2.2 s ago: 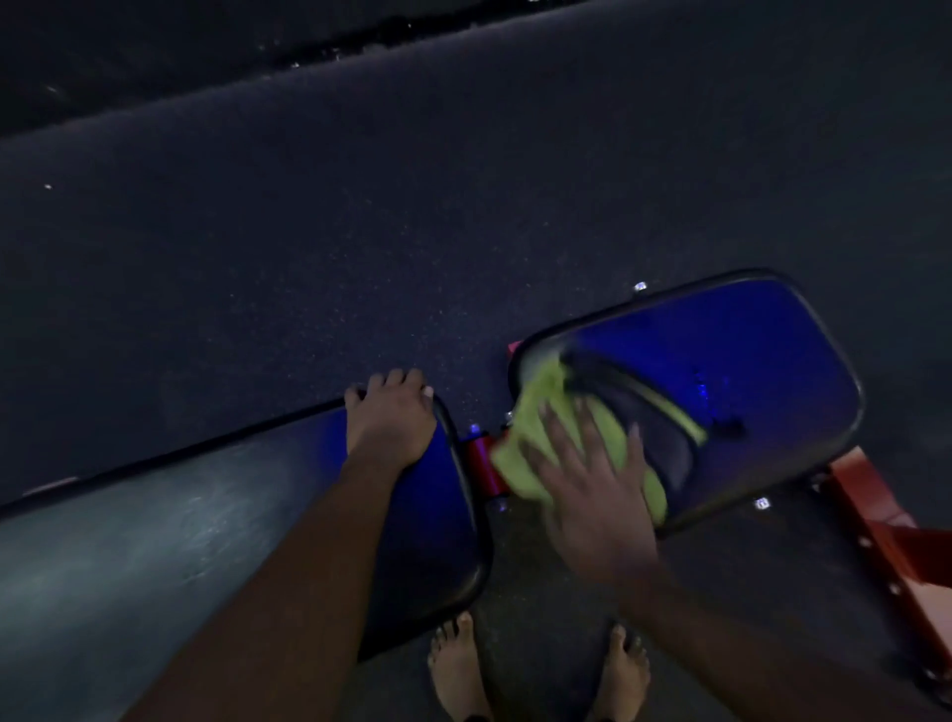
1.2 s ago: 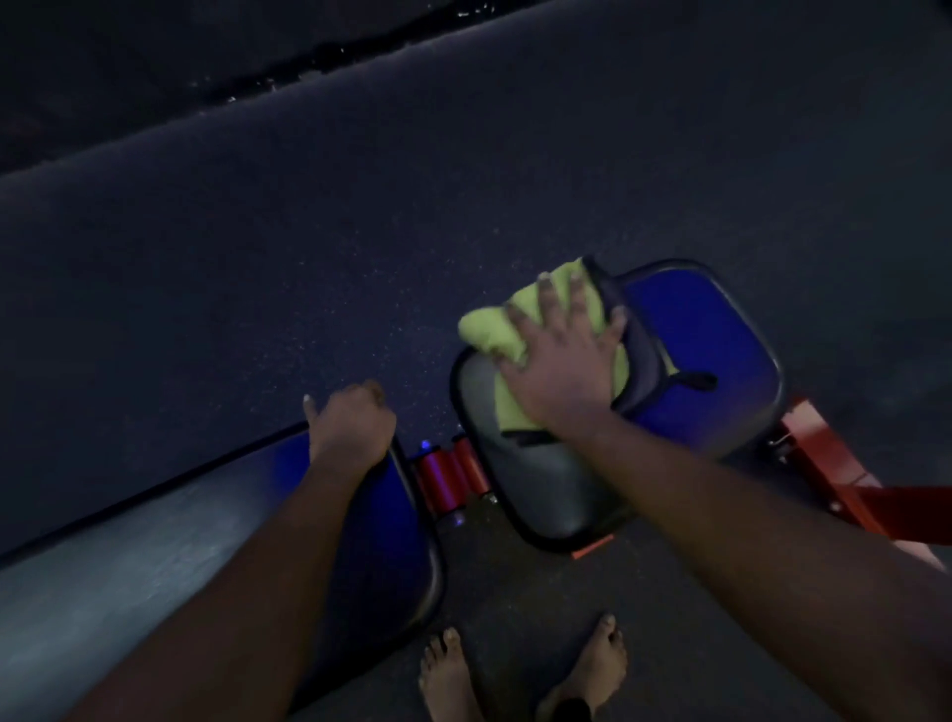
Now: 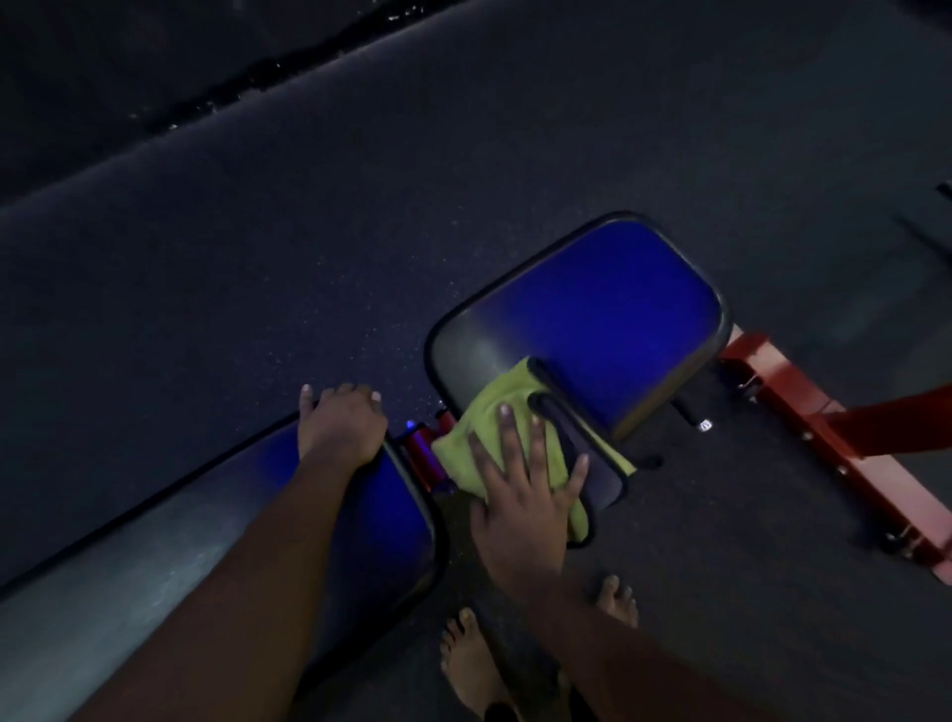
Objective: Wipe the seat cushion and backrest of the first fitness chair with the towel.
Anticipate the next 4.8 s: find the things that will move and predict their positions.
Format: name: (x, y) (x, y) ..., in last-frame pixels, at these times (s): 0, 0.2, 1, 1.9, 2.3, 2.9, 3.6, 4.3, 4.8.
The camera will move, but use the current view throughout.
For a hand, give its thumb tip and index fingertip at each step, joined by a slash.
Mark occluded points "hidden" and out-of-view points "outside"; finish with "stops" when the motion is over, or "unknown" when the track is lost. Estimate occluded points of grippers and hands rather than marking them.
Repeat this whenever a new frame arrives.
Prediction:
yellow-green and grey towel: (531, 447) (585, 397) (666, 361) (639, 250) (624, 251) (492, 397) (489, 385) (566, 410) (712, 357)
left hand: (368, 394)/(362, 398) (369, 397)/(364, 398) (374, 395)/(363, 401) (372, 386)/(363, 388) (367, 387)/(364, 390) (336, 397)/(337, 412) (358, 395)/(347, 402) (348, 393)/(346, 393) (418, 185)/(429, 278)
right hand: (480, 499)/(480, 428) (537, 414)/(562, 353) (657, 346)/(735, 340) (609, 203)/(635, 199) (564, 236)/(585, 224) (474, 481)/(458, 454) (449, 423)/(430, 383) (503, 433)/(527, 394) (740, 291)/(747, 238)

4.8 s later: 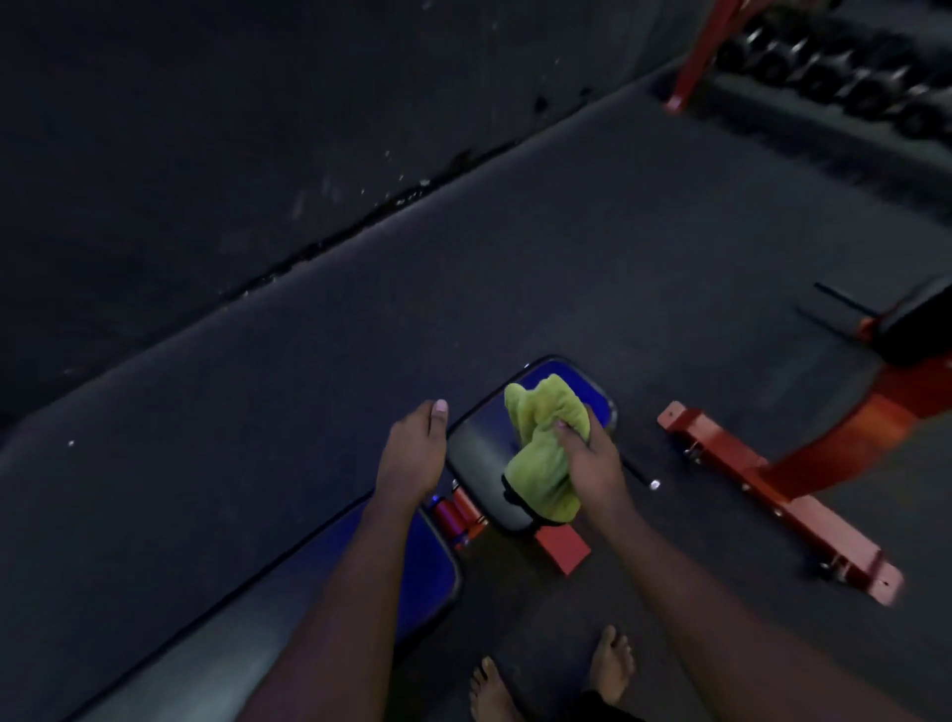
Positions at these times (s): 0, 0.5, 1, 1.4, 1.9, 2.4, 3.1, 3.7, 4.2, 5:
yellow-green and grey towel: (546, 447) (903, 407) outside outside outside outside outside outside outside outside
left hand: (441, 400)/(446, 424) (716, 307)/(691, 344) outside outside outside outside outside outside outside outside
right hand: (554, 422)/(549, 407) (929, 369)/(941, 337) outside outside outside outside outside outside outside outside

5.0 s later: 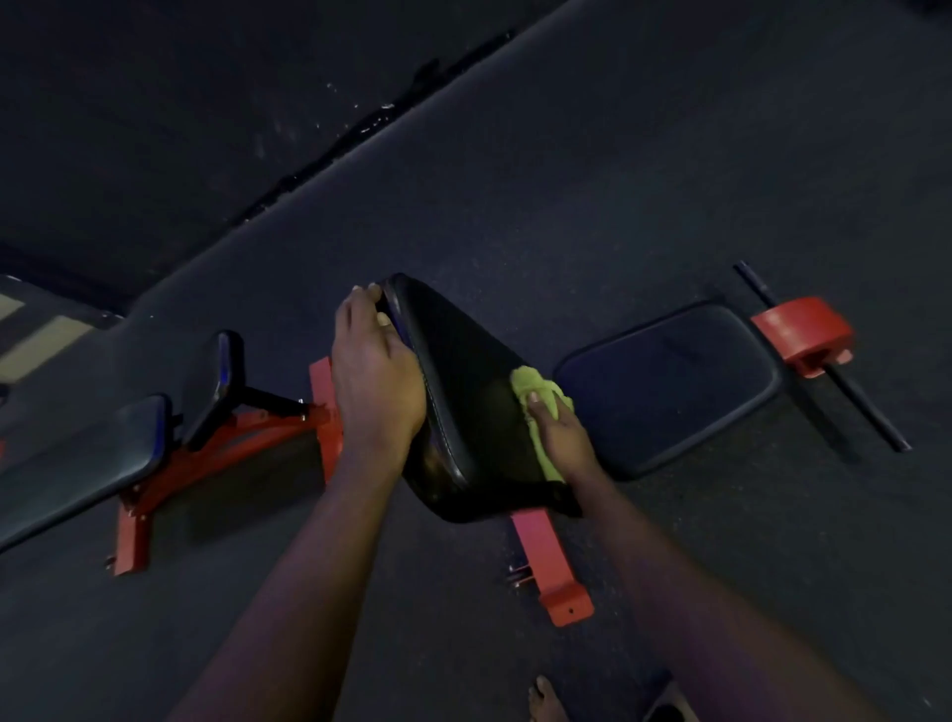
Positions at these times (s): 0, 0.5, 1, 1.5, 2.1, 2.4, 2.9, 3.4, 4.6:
yellow-green and grey towel: (544, 424) (561, 435) (511, 349) (521, 359) (563, 414) (517, 373) (490, 430) (477, 426) (595, 495)
right hand: (529, 389)/(530, 392) (551, 407)/(548, 412) (504, 319)/(501, 325) (503, 331)/(509, 339) (560, 385)/(563, 394) (510, 329)/(511, 324) (455, 383)/(454, 331) (429, 360)/(439, 322) (586, 447)/(585, 445)

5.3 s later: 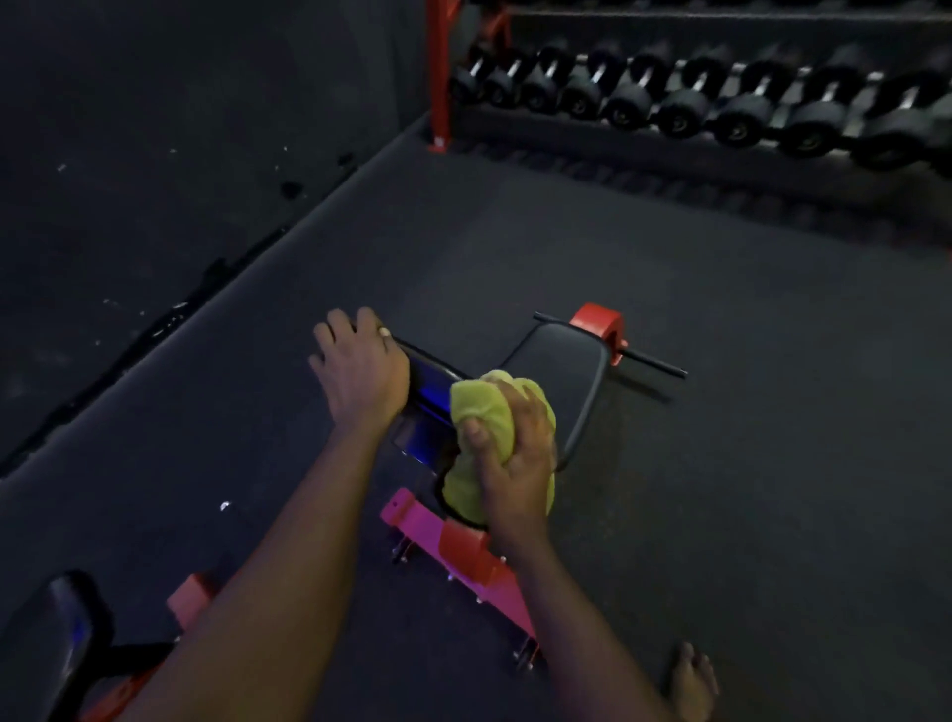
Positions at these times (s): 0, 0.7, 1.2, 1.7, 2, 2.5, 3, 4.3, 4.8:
yellow-green and grey towel: (498, 444) (540, 469) (565, 447) (514, 446) (484, 429) (450, 430) (415, 385) (396, 367) (554, 358)
left hand: (378, 334)/(372, 331) (396, 361)/(411, 340) (395, 358)/(408, 341) (407, 337)/(424, 334) (408, 336)/(426, 334) (390, 327)/(411, 321) (377, 322)/(373, 306) (319, 363)/(337, 351) (385, 350)/(368, 349)
right hand: (474, 412)/(487, 378) (545, 428)/(543, 434) (561, 411)/(565, 410) (513, 426)/(510, 434) (482, 408)/(484, 420) (434, 413)/(442, 435) (391, 371)/(394, 389) (342, 341)/(356, 318) (523, 310)/(510, 308)

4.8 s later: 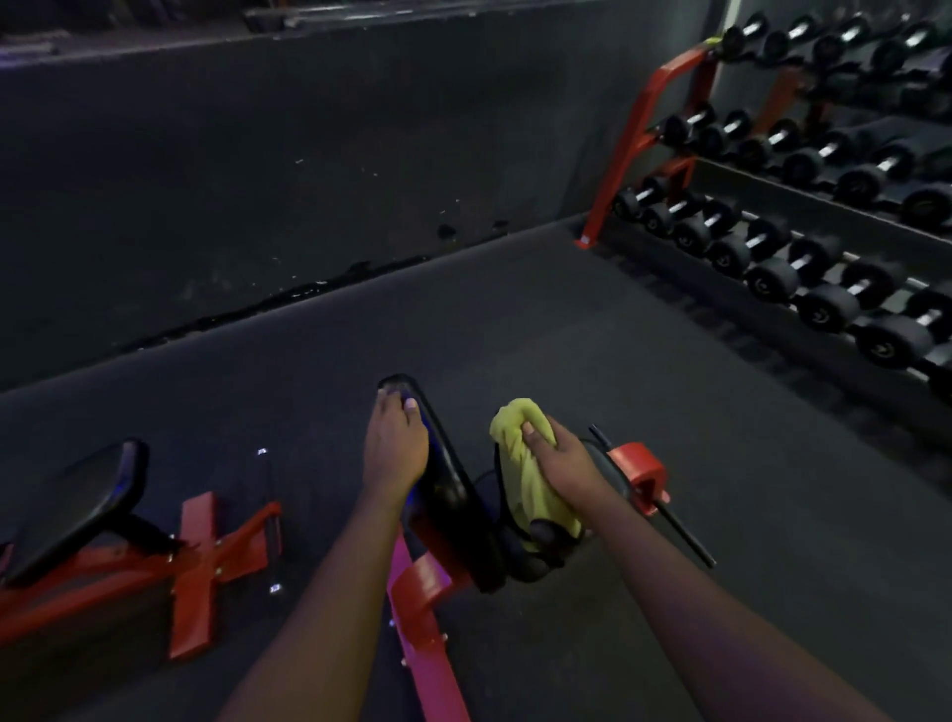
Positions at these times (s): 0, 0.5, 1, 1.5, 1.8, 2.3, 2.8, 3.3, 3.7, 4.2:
yellow-green and grey towel: (533, 476) (581, 479) (595, 472) (615, 470) (601, 483) (567, 468) (546, 469) (517, 481) (516, 488) (534, 530)
left hand: (407, 403)/(399, 396) (442, 425)/(402, 410) (456, 466)/(416, 467) (610, 541)/(606, 549) (585, 540)/(567, 551) (581, 536)/(563, 547) (575, 549)/(558, 557) (561, 555)/(540, 559) (523, 571)/(497, 579) (525, 576)/(496, 586)
right hand: (524, 426)/(520, 418) (557, 452)/(545, 449) (574, 462)/(561, 463) (633, 498)/(598, 495) (608, 515)/(573, 507) (558, 487)/(532, 471) (530, 479)/(509, 462) (500, 488)/(482, 472) (500, 501)/(481, 488) (526, 552)/(499, 543)

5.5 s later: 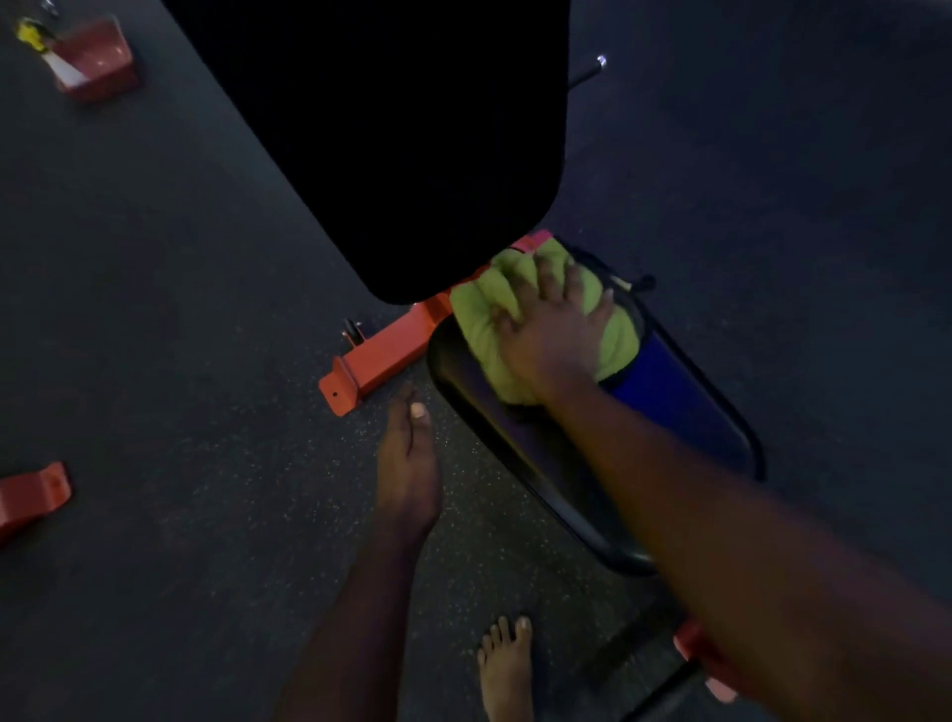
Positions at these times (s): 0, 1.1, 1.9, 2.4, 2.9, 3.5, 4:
yellow-green and grey towel: (544, 322) (707, 486) (584, 292) (540, 304) (486, 397) (620, 517) (645, 518)
left hand: (418, 402)/(409, 384) (517, 412)/(461, 416) (520, 421)/(465, 411) (465, 430)/(461, 415) (339, 463)/(349, 447) (406, 459)/(408, 437) (483, 459)/(461, 431)
right hand: (499, 314)/(517, 279) (703, 472)/(751, 439) (578, 247)/(601, 260) (486, 289)/(500, 266) (439, 440)/(434, 404) (566, 557)/(551, 475) (596, 520)/(598, 451)

